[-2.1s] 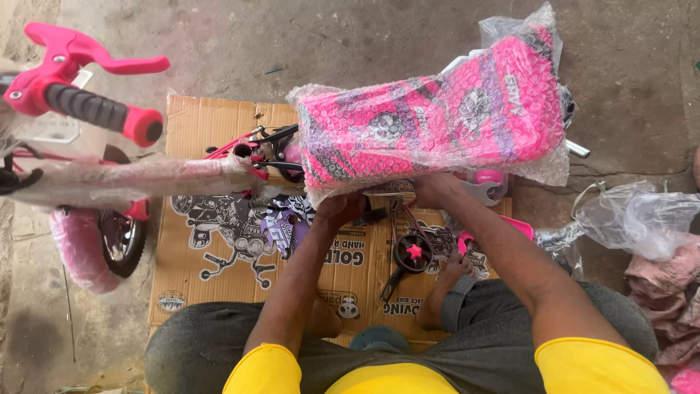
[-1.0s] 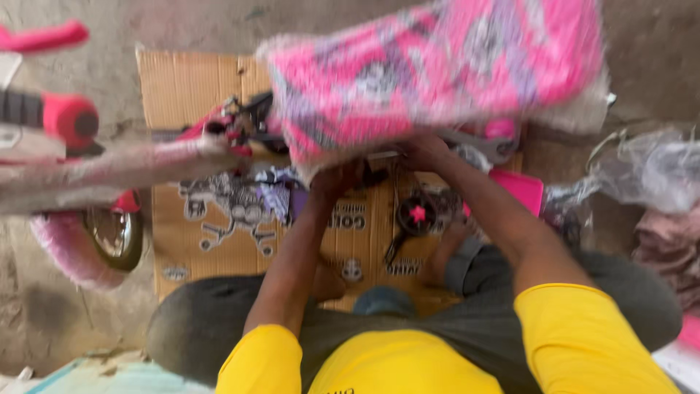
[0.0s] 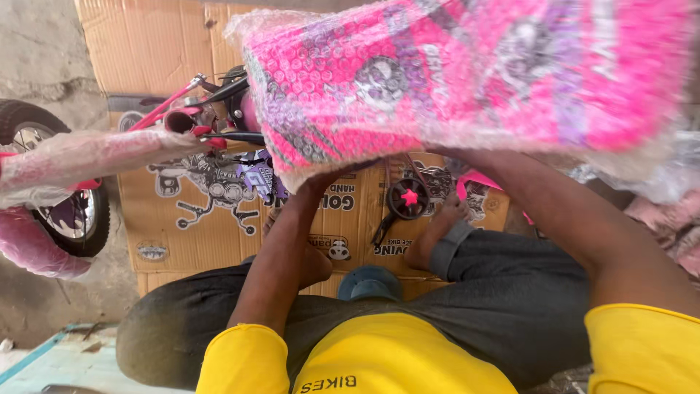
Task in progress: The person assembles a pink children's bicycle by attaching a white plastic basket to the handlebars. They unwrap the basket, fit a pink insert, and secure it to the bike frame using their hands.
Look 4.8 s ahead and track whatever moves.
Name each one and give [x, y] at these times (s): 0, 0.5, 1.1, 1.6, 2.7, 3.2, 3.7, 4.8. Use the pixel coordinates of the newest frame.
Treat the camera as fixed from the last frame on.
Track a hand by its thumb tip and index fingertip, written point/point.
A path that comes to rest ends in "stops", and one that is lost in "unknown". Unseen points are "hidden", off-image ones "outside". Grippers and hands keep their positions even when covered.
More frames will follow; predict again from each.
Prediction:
pink children's bicycle: [230, 142] [244, 117] [249, 107] [222, 146] [240, 112] [229, 149] [232, 141] [236, 116]
long silver combination wrench: [382, 114] [379, 131] [406, 123] hidden [395, 134] hidden hidden [401, 138]
left hand: [351, 142]/[349, 128] [357, 138]/[357, 123] [362, 126]/[362, 108] [342, 150]/[339, 129] [355, 140]/[354, 129] [344, 159]/[341, 144] [358, 151]/[357, 133] [345, 126]/[345, 107]
right hand: [427, 125]/[418, 119] [387, 129]/[369, 108] [446, 127]/[443, 123] [469, 144]/[454, 134] [428, 134]/[430, 133] [471, 166]/[466, 165] [437, 151]/[432, 148] [427, 104]/[432, 98]

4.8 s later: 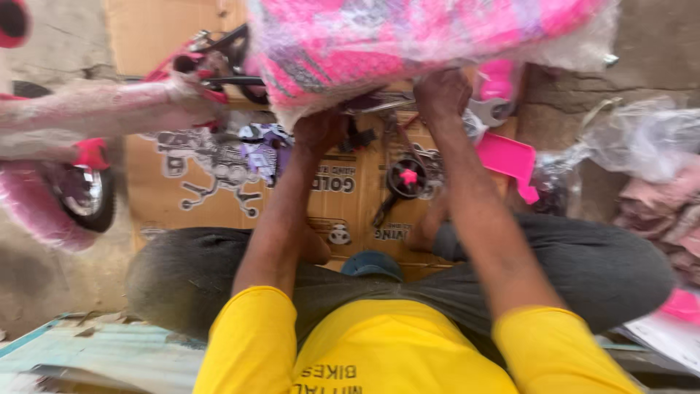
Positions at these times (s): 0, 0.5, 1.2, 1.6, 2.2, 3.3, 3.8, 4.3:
pink children's bicycle: [235, 93] [230, 96] [236, 105] [243, 83] [236, 121] [248, 77] [244, 79] [254, 85]
long silver combination wrench: [388, 106] [380, 117] [380, 118] [373, 108] hidden [395, 134] stops
left hand: [337, 103]/[335, 83] [339, 116]/[339, 96] [350, 130]/[346, 118] [353, 110]/[343, 87] [349, 121]/[345, 113] [349, 104]/[344, 89] [266, 91]/[278, 84] [247, 75]/[274, 56]
right hand: [412, 80]/[417, 75] [404, 119]/[396, 113] [391, 117]/[391, 101] [393, 111]/[400, 112] [431, 124]/[426, 121] unknown

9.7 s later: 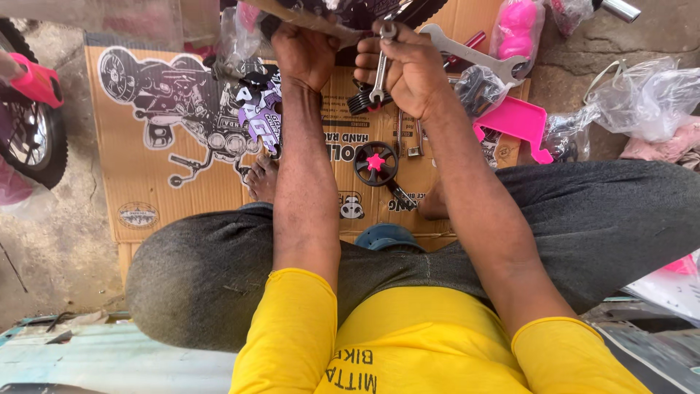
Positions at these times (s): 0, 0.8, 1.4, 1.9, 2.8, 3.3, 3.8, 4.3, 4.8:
pink children's bicycle: [252, 11] [245, 13] [243, 1] outside [246, 4] [259, 8] [272, 12] [239, 35] [253, 63]
small silver wrench: [382, 66] [372, 13] [354, 12] [340, 11] [332, 23] [403, 50] [395, 68] hidden hidden
right hand: [383, 38]/[372, 26] [363, 19]/[362, 13] outside [358, 5]/[359, 1] [339, 24]/[338, 21] [389, 45]/[378, 53] [383, 64]/[377, 64] [426, 32]/[410, 37] outside

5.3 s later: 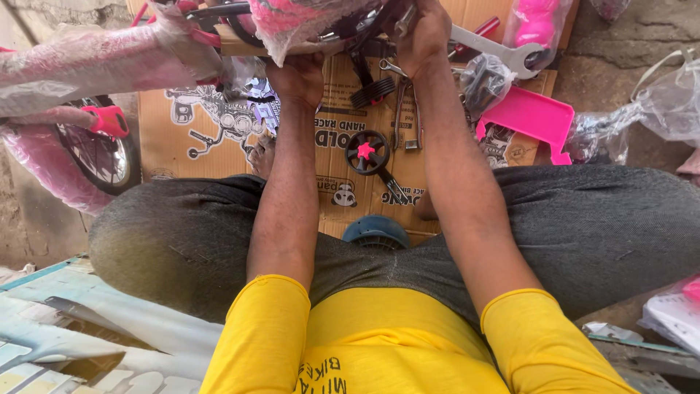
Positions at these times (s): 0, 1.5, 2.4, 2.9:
pink children's bicycle: [230, 38] [239, 9] [241, 3] outside
left hand: [257, 19]/[285, 3] outside outside outside

